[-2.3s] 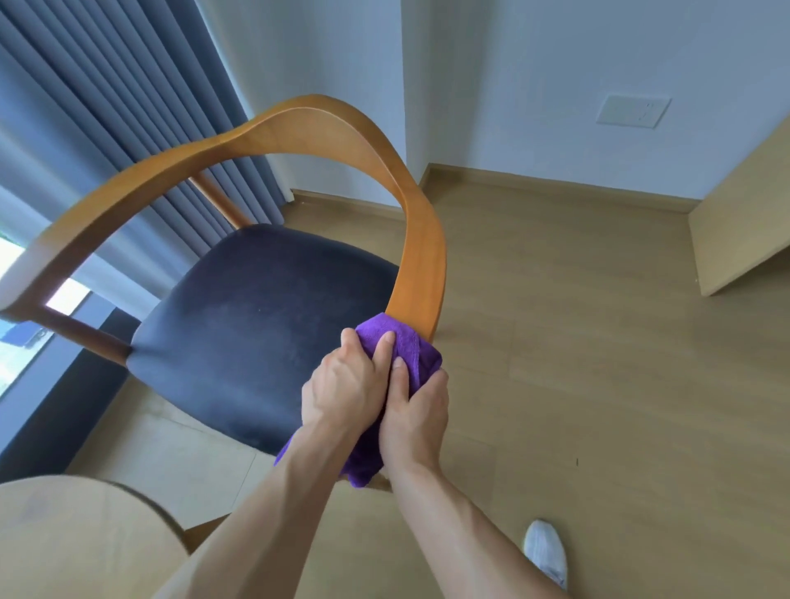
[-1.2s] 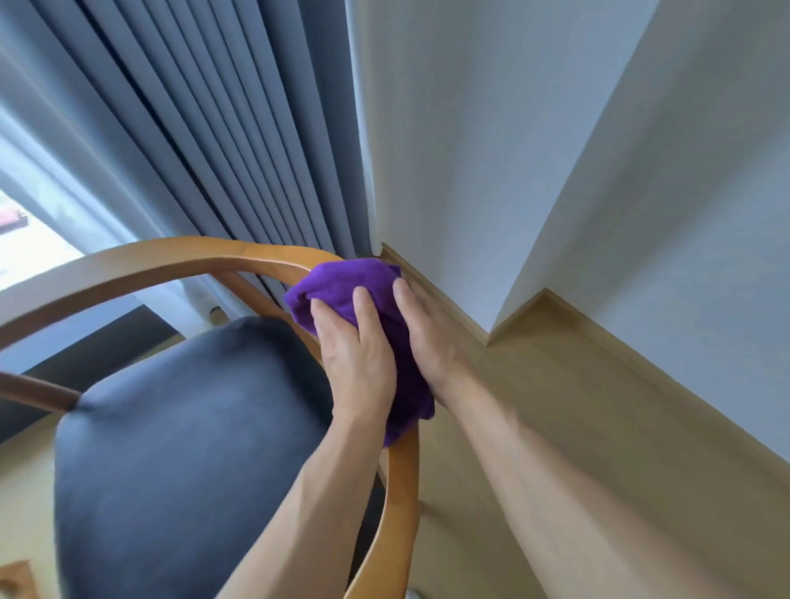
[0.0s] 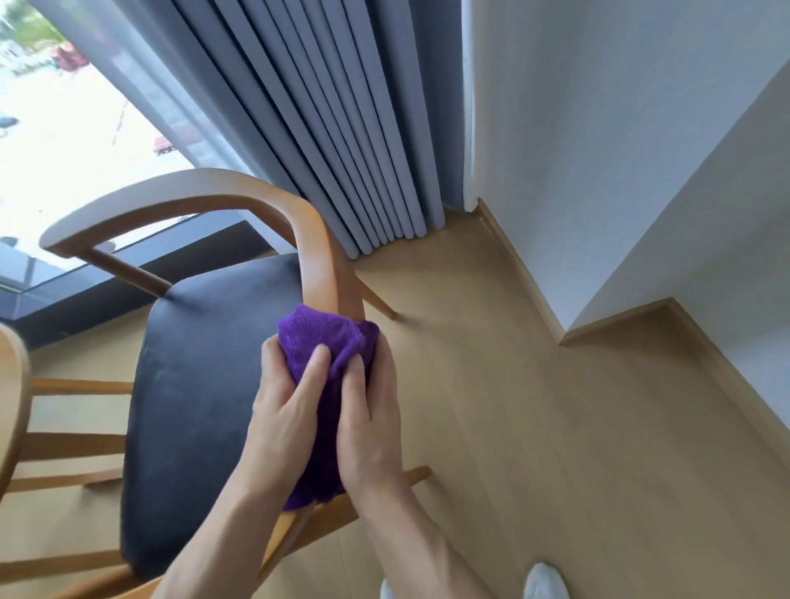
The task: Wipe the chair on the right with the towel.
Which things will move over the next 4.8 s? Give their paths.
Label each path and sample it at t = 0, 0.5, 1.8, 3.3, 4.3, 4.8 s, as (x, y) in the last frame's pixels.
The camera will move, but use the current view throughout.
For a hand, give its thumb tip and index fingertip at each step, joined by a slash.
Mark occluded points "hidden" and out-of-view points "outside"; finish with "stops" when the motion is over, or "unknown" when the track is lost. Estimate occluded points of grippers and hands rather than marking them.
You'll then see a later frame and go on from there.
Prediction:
purple towel: (328, 383) (348, 310) (333, 291) (222, 192) (108, 218) (194, 186)
left hand: (317, 349)/(317, 342) (334, 257)/(336, 262) (305, 222)/(309, 227) (172, 179)/(165, 199) (53, 221)/(71, 248) (184, 182)/(188, 205)
right hand: (350, 354)/(349, 323) (366, 253)/(353, 251) (329, 217)/(319, 230) (184, 174)/(188, 182) (56, 211)/(85, 212) (184, 174)/(181, 177)

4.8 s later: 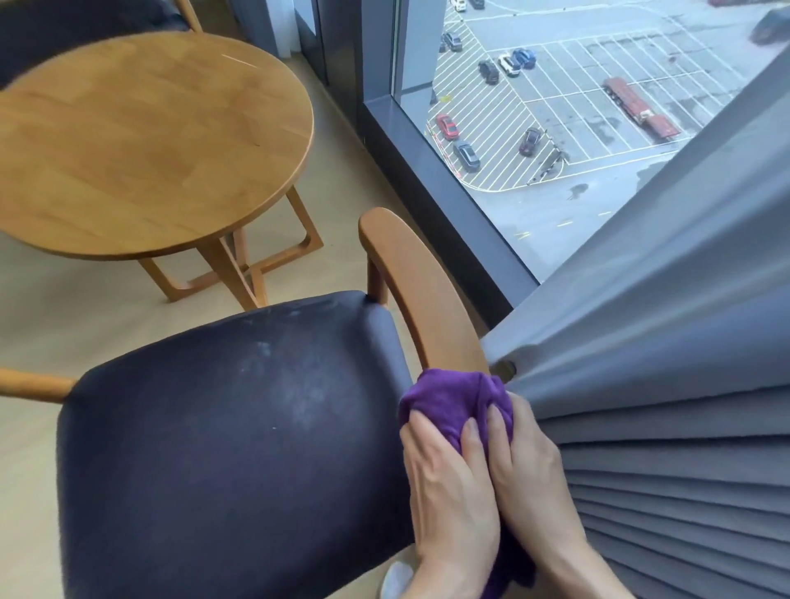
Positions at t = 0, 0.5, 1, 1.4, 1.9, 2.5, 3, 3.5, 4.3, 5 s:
purple towel: (469, 426) (432, 306) (428, 297) (457, 381) (462, 503) outside outside outside outside outside
left hand: (468, 416)/(442, 406) (399, 244)/(370, 261) (398, 241)/(364, 260) (441, 320)/(403, 330) (466, 454)/(434, 456) outside outside outside outside outside
right hand: (485, 406)/(479, 400) (415, 237)/(428, 259) (416, 233)/(429, 259) (463, 315)/(468, 336) (494, 449)/(489, 456) outside outside outside outside outside

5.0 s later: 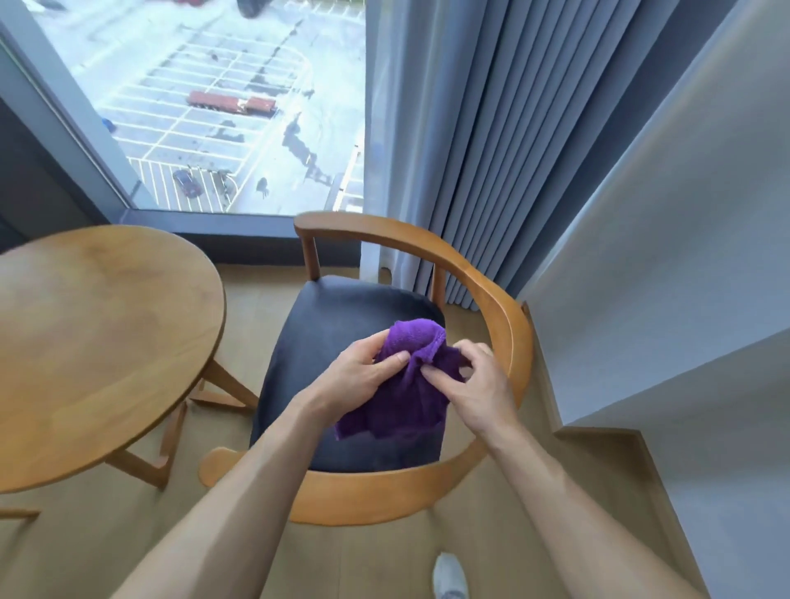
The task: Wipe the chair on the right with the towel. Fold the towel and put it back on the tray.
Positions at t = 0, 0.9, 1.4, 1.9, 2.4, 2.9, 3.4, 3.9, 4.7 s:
purple towel: (402, 385) (368, 224) (356, 223) (346, 215) (355, 79) outside (341, 96) (317, 174) (337, 269)
left hand: (410, 352)/(424, 339) (345, 219)/(333, 163) (347, 181)/(345, 171) (312, 110)/(292, 96) outside outside outside outside outside
right hand: (421, 364)/(439, 368) (409, 175)/(386, 158) (370, 154)/(367, 157) (422, 139)/(425, 154) outside outside outside outside outside

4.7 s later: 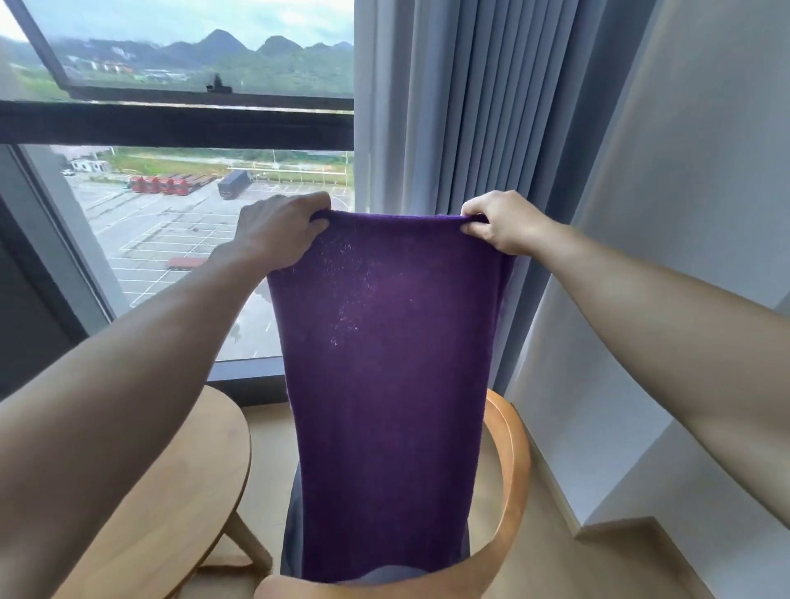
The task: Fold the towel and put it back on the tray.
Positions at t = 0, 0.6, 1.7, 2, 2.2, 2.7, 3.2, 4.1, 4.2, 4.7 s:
purple towel: (389, 383) (379, 397) (385, 461) (384, 460) (385, 459) (379, 479) (380, 467) (380, 460) stops
left hand: (323, 212)/(318, 217) (338, 320)/(336, 321) (326, 522)/(335, 516) (328, 514)/(332, 518) (328, 511)/(334, 514) (326, 524)/(333, 526) (324, 469)/(332, 470) (363, 457)/(366, 437) (361, 453)/(365, 436) (337, 457)/(323, 463)
right hand: (463, 226)/(471, 234) (424, 320)/(427, 318) (430, 529)/(425, 514) (433, 517)/(422, 513) (431, 509)/(422, 508) (438, 523)/(435, 525) (440, 475)/(437, 475) (413, 460)/(409, 439) (412, 459)/(408, 440) (375, 475)/(371, 459)

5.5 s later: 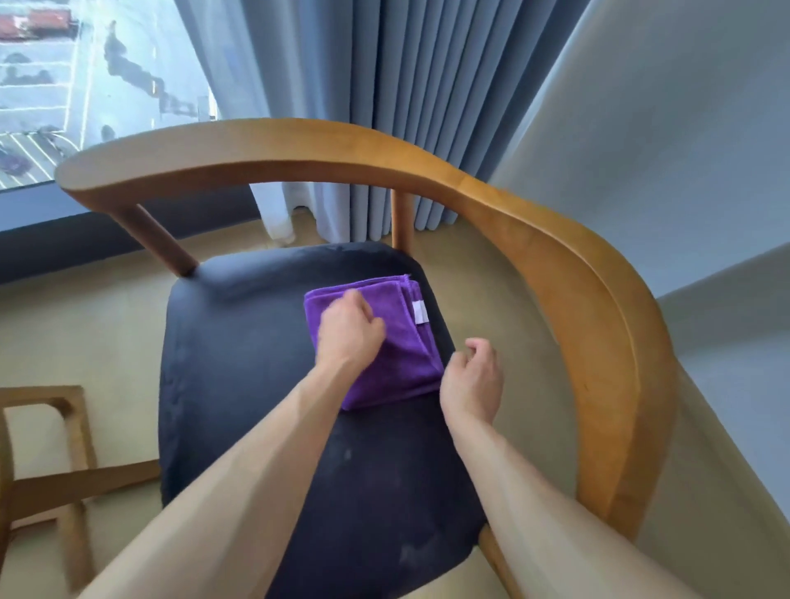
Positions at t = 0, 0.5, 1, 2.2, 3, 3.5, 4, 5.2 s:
purple towel: (380, 343) (372, 344) (381, 345) (366, 316) hidden hidden hidden hidden
left hand: (372, 322)/(367, 320) (333, 311)/(309, 298) (363, 308)/(333, 287) (358, 289)/(353, 289) unknown
right hand: (465, 356)/(469, 344) (414, 351)/(439, 369) (419, 355)/(454, 369) (410, 306)/(418, 302) unknown

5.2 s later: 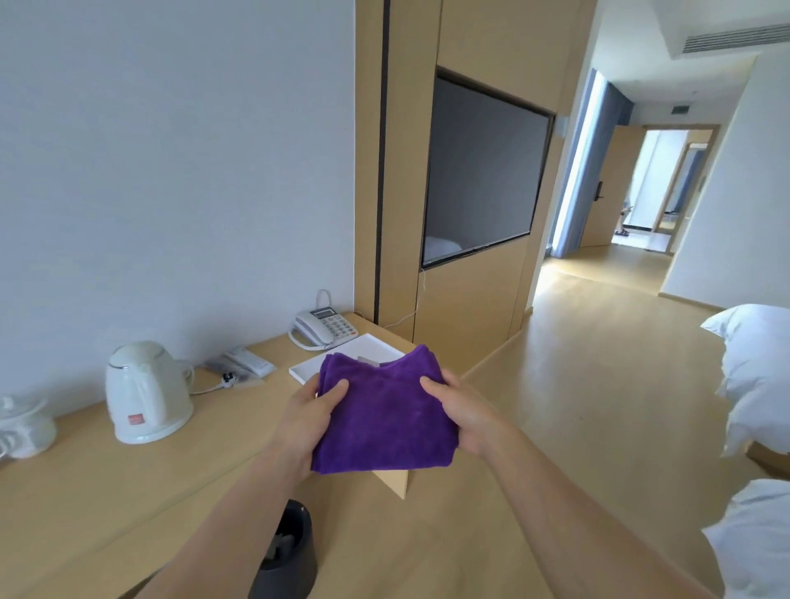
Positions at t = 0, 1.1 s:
purple towel: (384, 414) (354, 359)
left hand: (347, 380)/(350, 371) (338, 358)/(334, 351)
right hand: (420, 378)/(417, 371) (364, 349)/(357, 341)

